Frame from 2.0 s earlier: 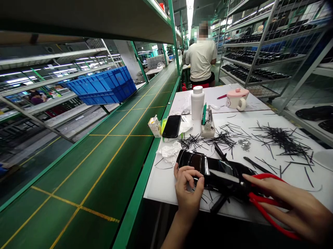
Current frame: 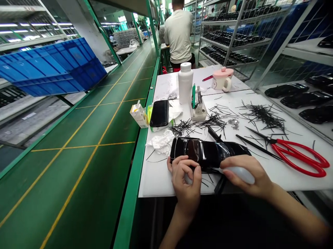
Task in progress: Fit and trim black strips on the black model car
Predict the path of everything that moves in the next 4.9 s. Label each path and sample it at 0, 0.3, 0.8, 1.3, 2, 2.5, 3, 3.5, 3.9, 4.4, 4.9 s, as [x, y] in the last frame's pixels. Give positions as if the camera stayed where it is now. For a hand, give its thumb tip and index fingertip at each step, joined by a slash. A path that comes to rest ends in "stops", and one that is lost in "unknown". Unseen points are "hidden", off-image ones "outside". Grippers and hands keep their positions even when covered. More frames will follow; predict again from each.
translucent glue bottle: [238, 174] [234, 177] [234, 177] [237, 178] [320, 138] [304, 126] [310, 132] stops
black tweezers: [259, 147] [259, 147] [259, 147] [259, 147] [259, 147] [259, 147] [259, 147] [253, 140] [304, 144] [275, 152] [271, 151]
thin black trim strip: hidden hidden hidden hidden hidden hidden hidden [201, 176] [211, 169] [221, 165] [221, 165]
left hand: [194, 167]/[192, 180] [195, 168]/[192, 181] [194, 169]/[192, 182] [195, 169]/[192, 182] [193, 167]/[191, 179] [192, 165]/[190, 179] [199, 169]/[202, 185] [202, 176]/[203, 195] [210, 168]/[208, 186] [213, 166]/[207, 182] [214, 166]/[208, 183]
right hand: [223, 170]/[223, 174] [224, 172]/[221, 175] [224, 172]/[222, 175] [223, 172]/[222, 175] [301, 131]/[283, 128] [293, 126]/[293, 127] [308, 132]/[312, 126] [263, 148]/[256, 142] [270, 151]/[268, 148] [248, 162]/[243, 157] [245, 158]/[240, 157]

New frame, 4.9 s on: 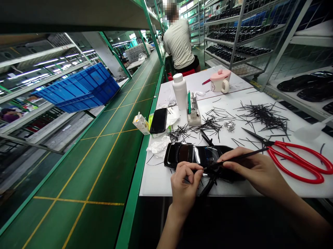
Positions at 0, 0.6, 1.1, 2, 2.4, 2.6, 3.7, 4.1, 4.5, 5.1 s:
black tweezers: [242, 157] [242, 158] [238, 165] [232, 179] [231, 177] [230, 176] [216, 172] [216, 171] [228, 170] [222, 176]
left hand: [199, 170]/[192, 185] [195, 173]/[190, 187] [194, 169]/[189, 170] [193, 169]/[189, 169] [193, 169]/[189, 169] [193, 170]/[189, 170] [193, 169]/[188, 170] [193, 169]/[189, 170] [194, 170]/[189, 170] [192, 172]/[188, 172]
right hand: [222, 163]/[222, 161] [223, 167]/[222, 165] [220, 175]/[218, 174] [219, 178]/[215, 179] [217, 177]/[214, 178] [217, 177]/[212, 178] [208, 172]/[206, 178] [206, 172]/[207, 177] [213, 172]/[213, 176] [210, 175]/[210, 180]

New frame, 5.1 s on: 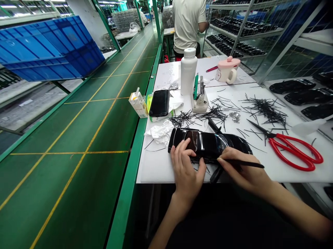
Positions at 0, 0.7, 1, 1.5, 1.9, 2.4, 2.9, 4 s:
black tweezers: [239, 163] [234, 157] [240, 157] [226, 153] [252, 156] [289, 162] [246, 165] [244, 157]
right hand: [221, 162]/[223, 167] [218, 157]/[221, 162] [221, 156]/[224, 161] [215, 155]/[220, 161] [228, 156]/[232, 163] [250, 162]/[255, 161] [227, 161]/[229, 166] [224, 154]/[231, 161]

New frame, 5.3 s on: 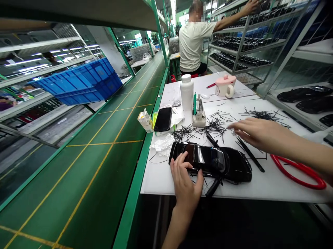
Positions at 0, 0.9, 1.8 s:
thin black trim strip: hidden [206, 102] [212, 165]
right hand: [235, 134]/[227, 131] [206, 89]/[214, 95] [221, 157]/[226, 164]

